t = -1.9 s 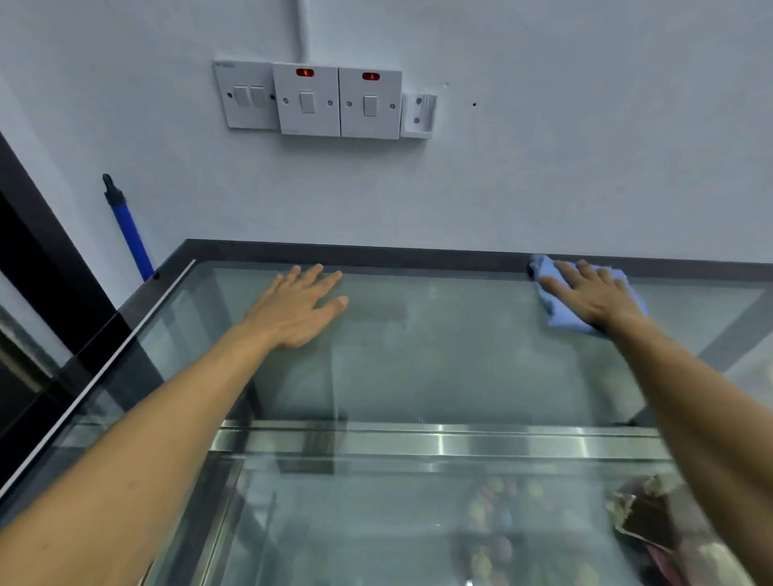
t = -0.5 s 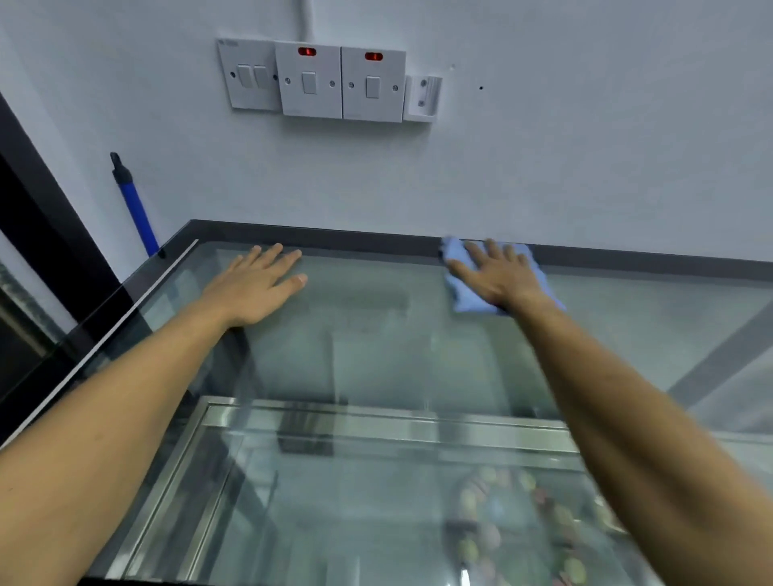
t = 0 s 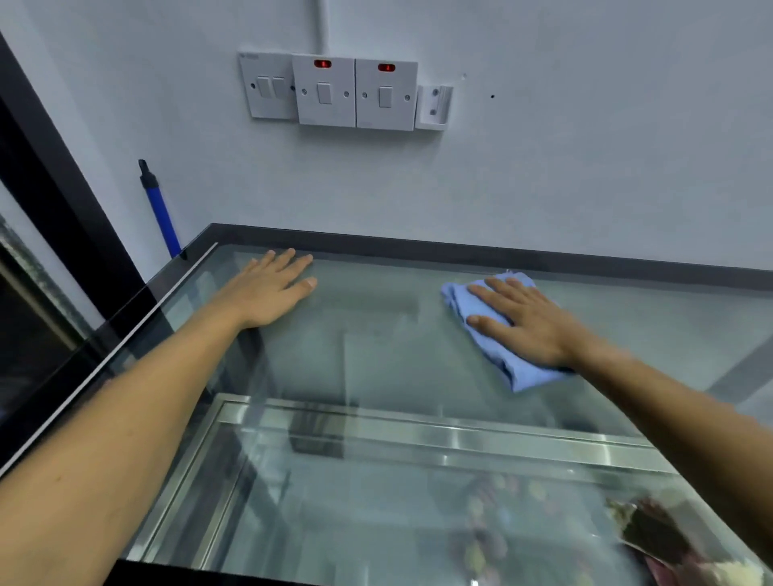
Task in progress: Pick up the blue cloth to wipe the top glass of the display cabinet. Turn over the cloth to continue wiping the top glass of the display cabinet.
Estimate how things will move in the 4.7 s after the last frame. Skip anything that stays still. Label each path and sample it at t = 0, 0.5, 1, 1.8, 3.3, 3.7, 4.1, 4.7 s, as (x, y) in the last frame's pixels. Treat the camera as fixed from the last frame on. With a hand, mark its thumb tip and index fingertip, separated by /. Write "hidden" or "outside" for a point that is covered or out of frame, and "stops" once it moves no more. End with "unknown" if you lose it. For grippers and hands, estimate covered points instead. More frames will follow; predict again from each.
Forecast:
blue cloth: (508, 329) (436, 333) (361, 300) (373, 335) (302, 271) (311, 272) (314, 269) (294, 269)
left hand: (311, 280)/(308, 255) (302, 269)/(309, 250) (286, 268)/(288, 246) (242, 256)/(250, 239) (240, 255)/(243, 239) (332, 261)/(327, 241) (338, 258)/(339, 239) (258, 292)/(242, 291)
right hand: (469, 321)/(469, 285) (393, 325)/(401, 288) (312, 292)/(328, 264) (331, 325)/(351, 291) (301, 266)/(320, 236) (374, 266)/(387, 240) (424, 281)/(443, 264) (313, 318)/(319, 291)

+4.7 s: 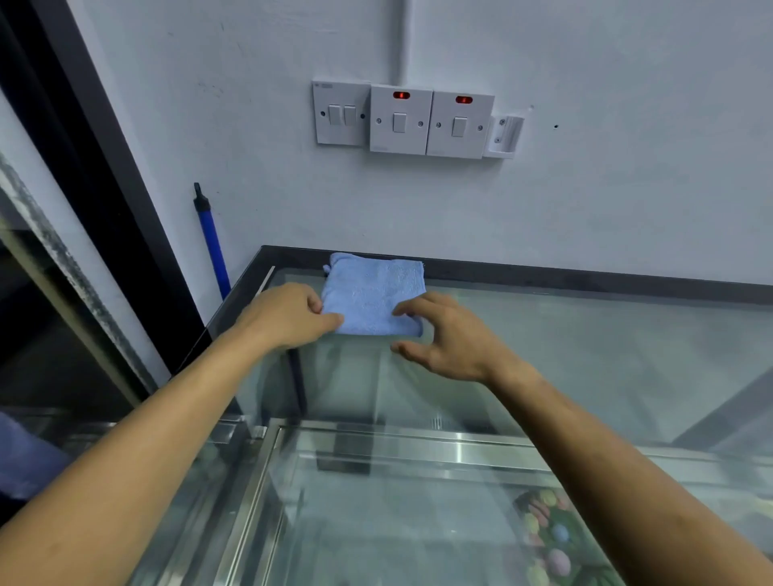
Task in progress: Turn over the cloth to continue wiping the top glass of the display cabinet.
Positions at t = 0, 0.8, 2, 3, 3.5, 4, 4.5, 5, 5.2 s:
blue cloth: (372, 296) (365, 286) (513, 303) (336, 286) (303, 285) (329, 364) (391, 312) (318, 281) (368, 464)
left hand: (336, 319)/(317, 318) (328, 236)/(327, 239) (550, 301)/(542, 276) (361, 277)/(363, 256) (336, 277)/(339, 256) (368, 370)/(381, 328) (417, 314)/(427, 289) (352, 275)/(352, 254) (411, 470)/(445, 419)
right hand: (397, 346)/(398, 317) (417, 253)/(416, 264) (582, 325)/(593, 307) (509, 307)/(523, 286) (475, 308)/(478, 286) (470, 313)/(477, 288) (471, 319)/(480, 296) stops

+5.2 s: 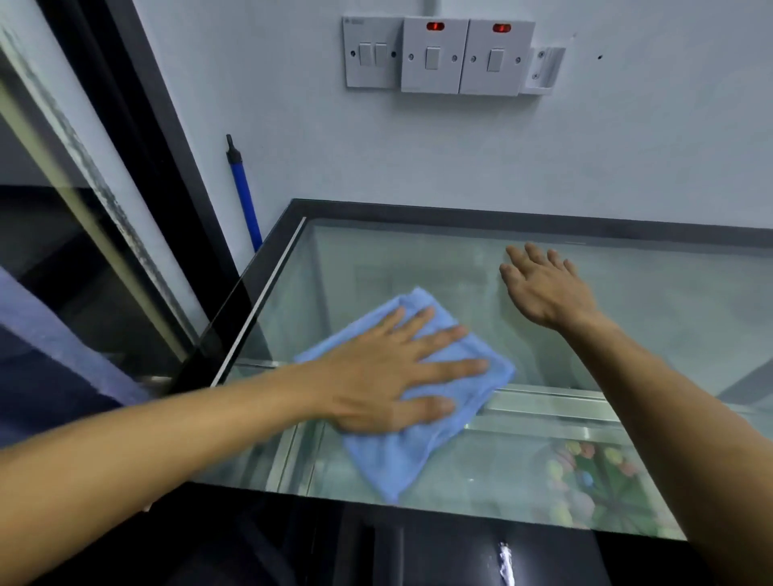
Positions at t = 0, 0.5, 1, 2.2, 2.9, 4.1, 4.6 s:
blue cloth: (405, 387) (390, 252) (298, 262) (310, 449) (261, 381) (216, 526) (187, 518)
left hand: (446, 391)/(479, 347) (421, 249)/(423, 225) (336, 254)/(333, 231) (360, 459)/(386, 385) (321, 368)/(309, 319) (314, 507)/(299, 422) (278, 496)/(276, 419)
right hand: (507, 265)/(513, 246) (516, 277)/(517, 256) (519, 286)/(520, 263) (540, 339)/(540, 308) (530, 416)/(538, 359) (545, 524)/(524, 441) (540, 515)/(520, 436)

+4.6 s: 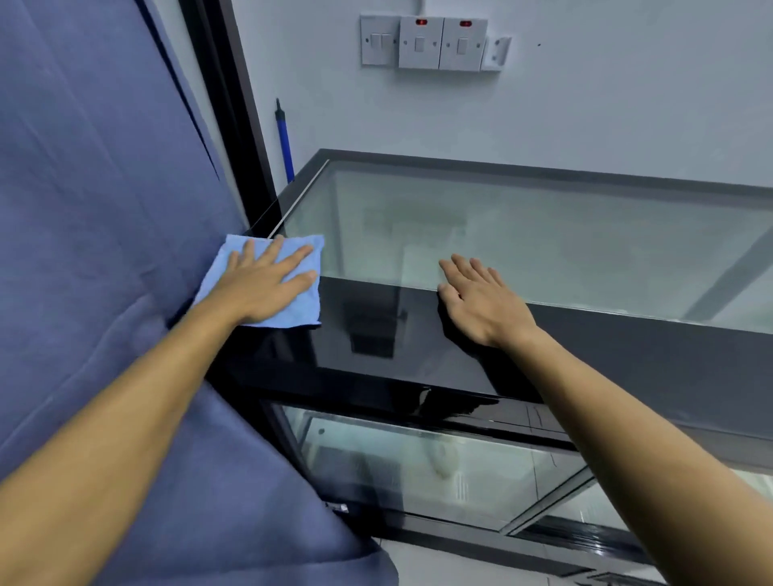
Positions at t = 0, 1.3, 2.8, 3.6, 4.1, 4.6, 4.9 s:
blue cloth: (262, 280) (496, 376) (769, 390) outside outside outside outside
left hand: (310, 273)/(309, 244) (542, 381)/(554, 333) outside outside outside outside outside
right hand: (447, 283)/(446, 258) (657, 326)/(647, 298) outside outside outside outside outside

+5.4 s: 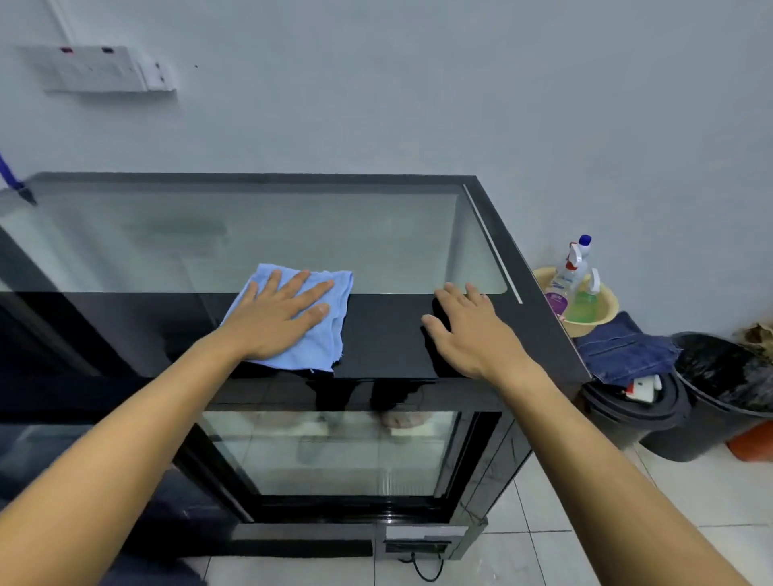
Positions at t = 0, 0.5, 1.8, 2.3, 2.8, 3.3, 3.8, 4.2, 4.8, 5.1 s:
blue cloth: (291, 317) (98, 349) outside outside outside outside outside outside outside outside
left hand: (319, 308)/(329, 280) (128, 329)/(144, 298) outside outside outside outside outside outside outside outside
right hand: (429, 313)/(439, 288) (171, 334)/(200, 301) outside outside outside outside outside outside stops

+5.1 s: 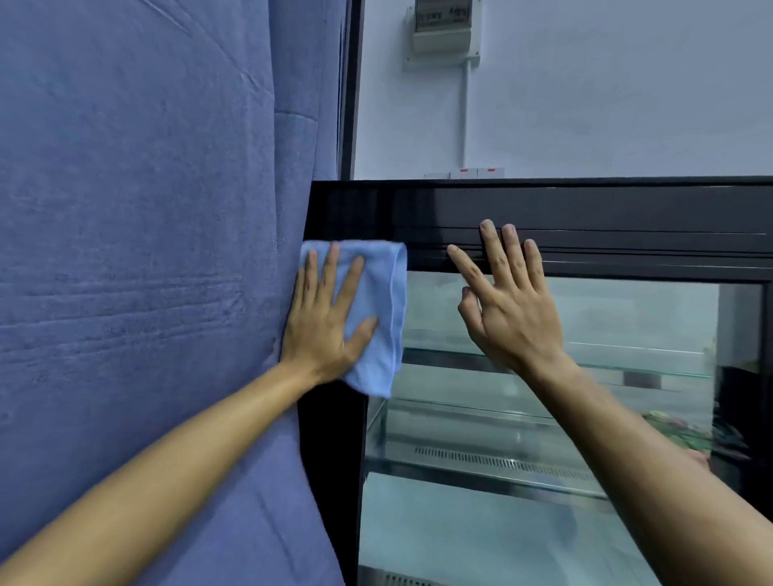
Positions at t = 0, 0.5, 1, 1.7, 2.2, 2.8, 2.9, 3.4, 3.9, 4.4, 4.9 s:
blue cloth: (354, 314) (355, 251) (341, 468) (335, 548) (334, 571) outside (338, 526) (391, 255) (385, 408) (394, 277) (420, 439)
left hand: (372, 318)/(353, 263) (370, 246)/(346, 198) (357, 464)/(340, 405) (355, 544)/(328, 479) (357, 561)/(331, 493) outside/(334, 519) (366, 520)/(339, 455) (414, 261)/(394, 209) (410, 407)/(388, 355) (420, 277)/(387, 234) (448, 430)/(433, 380)
right hand: (475, 285)/(460, 242) (473, 287)/(460, 241) (473, 287)/(460, 242) (454, 289)/(461, 239) (454, 290)/(461, 240) (455, 289)/(462, 237) (455, 290)/(462, 238) (488, 279)/(495, 227) (484, 280)/(487, 230) (488, 283)/(488, 233) (502, 286)/(505, 237)

